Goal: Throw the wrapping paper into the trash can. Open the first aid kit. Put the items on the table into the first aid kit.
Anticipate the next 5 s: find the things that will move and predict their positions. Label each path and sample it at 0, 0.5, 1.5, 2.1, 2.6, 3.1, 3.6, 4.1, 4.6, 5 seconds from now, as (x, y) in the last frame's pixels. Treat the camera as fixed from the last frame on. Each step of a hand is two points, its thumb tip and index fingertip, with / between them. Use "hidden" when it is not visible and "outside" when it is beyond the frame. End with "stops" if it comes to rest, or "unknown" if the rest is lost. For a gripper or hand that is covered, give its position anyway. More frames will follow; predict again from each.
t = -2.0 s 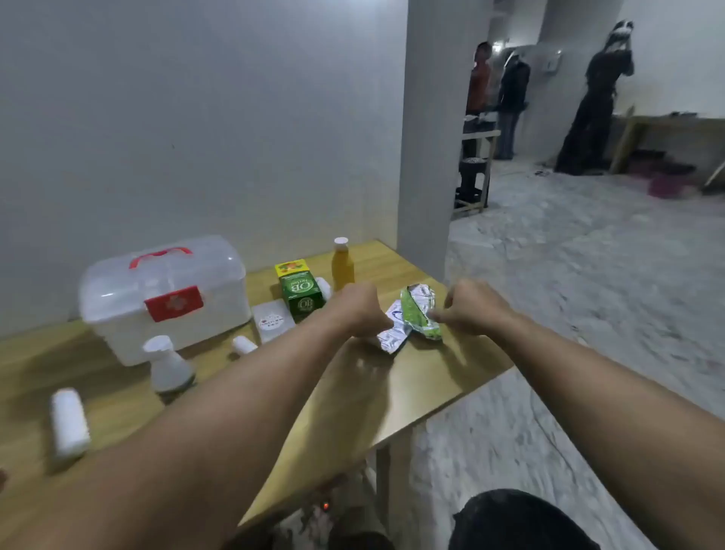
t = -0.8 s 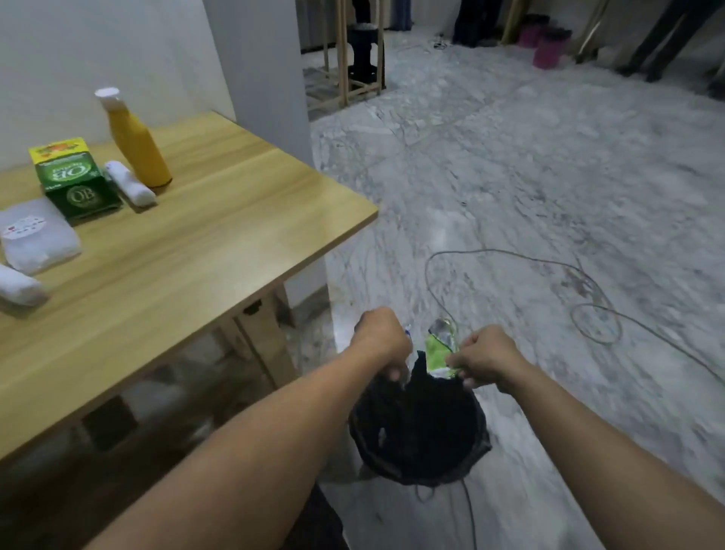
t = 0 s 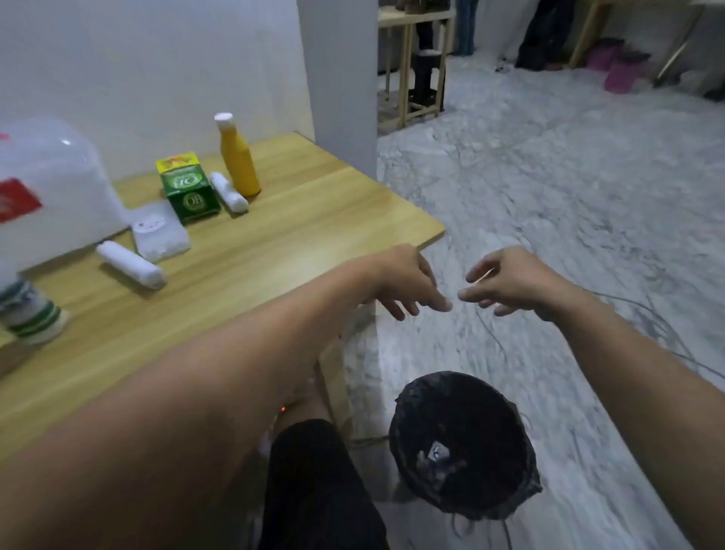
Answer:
translucent first aid kit lid with red handle: (34, 164) (34, 164) (34, 164) (2, 166) outside outside outside stops
green and yellow medicine box: (187, 187) (187, 187) (187, 187) (187, 187) (187, 187) (187, 187) (187, 187) (187, 187) (152, 160) (29, 133)
left hand: (452, 305)/(434, 298) (223, 182)/(209, 168) outside outside outside outside outside outside outside outside
right hand: (456, 296)/(468, 285) (266, 178)/(274, 157) (50, 224)/(12, 184) (8, 190)/(7, 170) outside outside outside (141, 162)/(155, 161) (139, 168)/(167, 159) (16, 121)/(28, 105)

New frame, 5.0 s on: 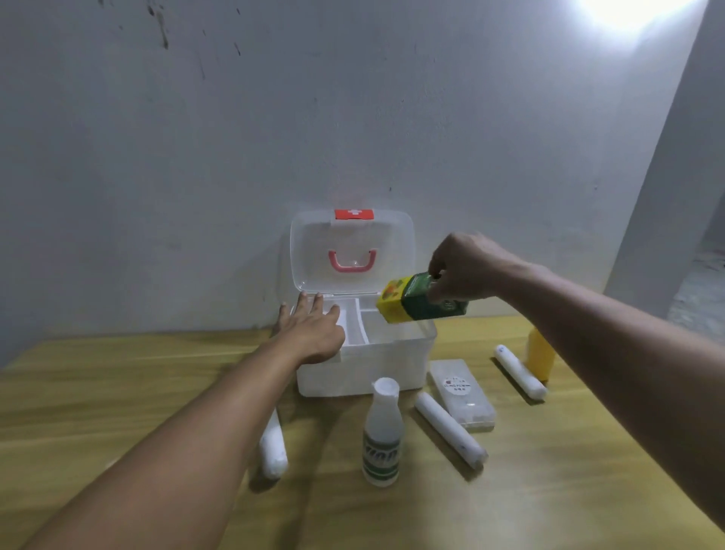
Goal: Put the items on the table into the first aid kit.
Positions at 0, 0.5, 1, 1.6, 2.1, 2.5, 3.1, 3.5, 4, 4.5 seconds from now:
green and yellow medicine box: (419, 298) (371, 334) (376, 334) (376, 334) (376, 334) (376, 334) (376, 334) (376, 334) hidden hidden
flat clear plastic case: (461, 392) (461, 392) (461, 392) (468, 300) (376, 329) (373, 329) (371, 328) (371, 328) (371, 328) hidden
white bottle with green label: (383, 433) (383, 433) (383, 433) (383, 433) (383, 433) (383, 433) (383, 433) (383, 433) (378, 426) (387, 313)
white bandage roll: (520, 373) (520, 373) (520, 373) (520, 373) (520, 373) (520, 373) (520, 373) (490, 382) stops
left hand: (333, 322)/(335, 298) (334, 322)/(335, 299) (339, 318)/(336, 296) (360, 317)/(347, 297) (343, 322)/(339, 294) (364, 316)/(354, 297) (364, 317)/(360, 293) (357, 317)/(358, 295) (358, 315)/(358, 294) (345, 315)/(354, 294)
right hand: (430, 294)/(431, 281) (379, 343)/(369, 330) (443, 319)/(448, 326) (465, 320)/(486, 312) (385, 333)/(378, 316) (376, 329)/(375, 311) (515, 372)/(524, 374) (482, 390)/(480, 373) (376, 404)/(367, 376) (379, 292)/(384, 278)

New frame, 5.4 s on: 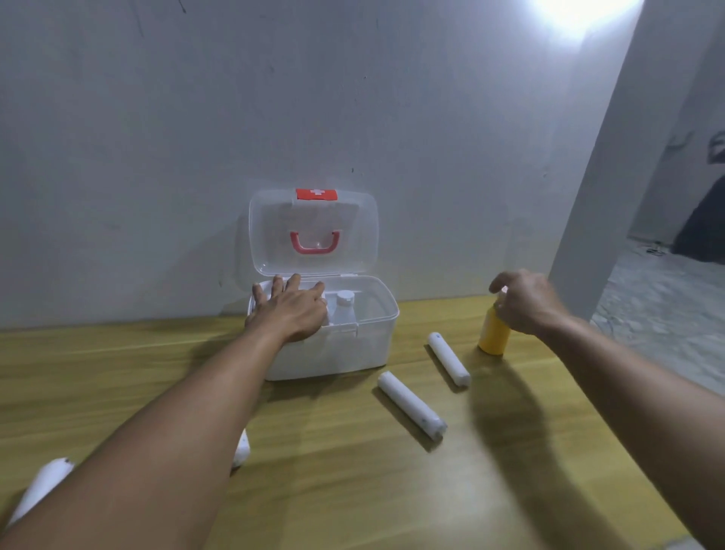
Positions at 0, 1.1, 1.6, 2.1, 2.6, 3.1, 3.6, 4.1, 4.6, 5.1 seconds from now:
yellow bottle with white cap: (496, 325) (372, 305) (372, 305) (372, 305) (372, 305) (372, 305) hidden hidden hidden hidden
white bandage roll: (449, 358) (449, 358) (435, 368) (422, 401) (395, 263) hidden hidden hidden hidden hidden
white bandage roll: (411, 405) (411, 405) (411, 405) (411, 412) (377, 274) hidden hidden hidden hidden hidden
red and white tape roll: hidden hidden hidden hidden hidden hidden (160, 470) (160, 470) (167, 433) (257, 304)
red and white tape roll: (127, 432) (127, 432) (127, 432) (127, 432) (127, 432) (127, 432) (127, 432) (127, 432) (139, 419) (219, 353)
left hand: (317, 294)/(319, 277) (316, 294)/(319, 277) (317, 295)/(319, 278) (315, 296)/(318, 277) (316, 295)/(319, 277) (317, 295)/(319, 278) (266, 255)/(281, 257) (189, 402)/(173, 399) (167, 444)/(173, 424) (259, 308)/(259, 296)
right hand: (502, 305)/(494, 292) (383, 281)/(378, 267) (412, 353)/(406, 340) (380, 400)/(380, 369) (369, 253)/(391, 230) (361, 300)/(371, 300) (333, 320)/(340, 278) stops

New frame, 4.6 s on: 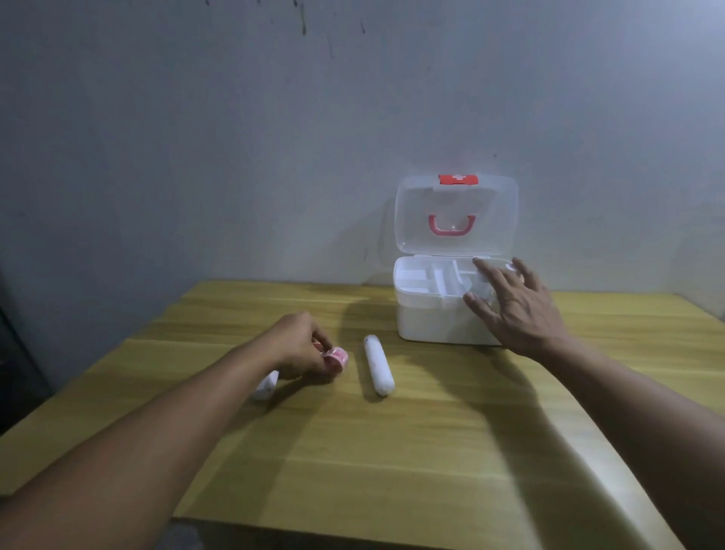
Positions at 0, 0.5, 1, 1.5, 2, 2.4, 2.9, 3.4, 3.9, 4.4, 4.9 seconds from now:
white bandage roll: (378, 364) (378, 364) (378, 364) (378, 364) (378, 364) (378, 364) (378, 364) (378, 364) (381, 311) (432, 239) (449, 278)
white bandage roll: (266, 386) (266, 386) (266, 386) (266, 386) (266, 386) (266, 386) (266, 386) (295, 376) hidden hidden hidden
red and white tape roll: (336, 359) (405, 272) (428, 287) stops
red and white tape roll: (318, 346) (371, 309) (418, 275) (411, 277) (408, 281) stops
left hand: (337, 367)/(339, 355) (406, 275)/(405, 266) (418, 282)/(428, 267) (430, 281)/(424, 274) (402, 273)/(412, 267) (424, 278)/(419, 268) (322, 343)/(303, 339) (353, 348)/(344, 347) (392, 317)/(378, 315) (447, 236)/(421, 244) (457, 239)/(430, 249)

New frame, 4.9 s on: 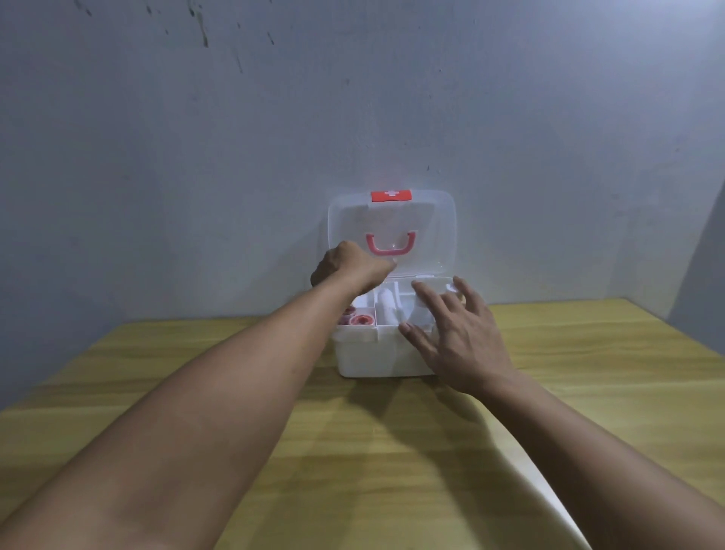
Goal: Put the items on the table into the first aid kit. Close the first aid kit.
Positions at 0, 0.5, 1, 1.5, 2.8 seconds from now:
translucent first aid kit lid with red handle: (392, 234) (390, 235) (388, 240) (392, 293) (397, 290)
left hand: (392, 260)/(366, 273) (347, 231)/(326, 207) (337, 226)/(330, 216) (356, 283)/(342, 262) (393, 328)/(375, 286)
right hand: (405, 321)/(419, 282) (404, 322)/(416, 280) (425, 265)/(424, 215) (417, 299)/(425, 282) (416, 329)/(424, 281)

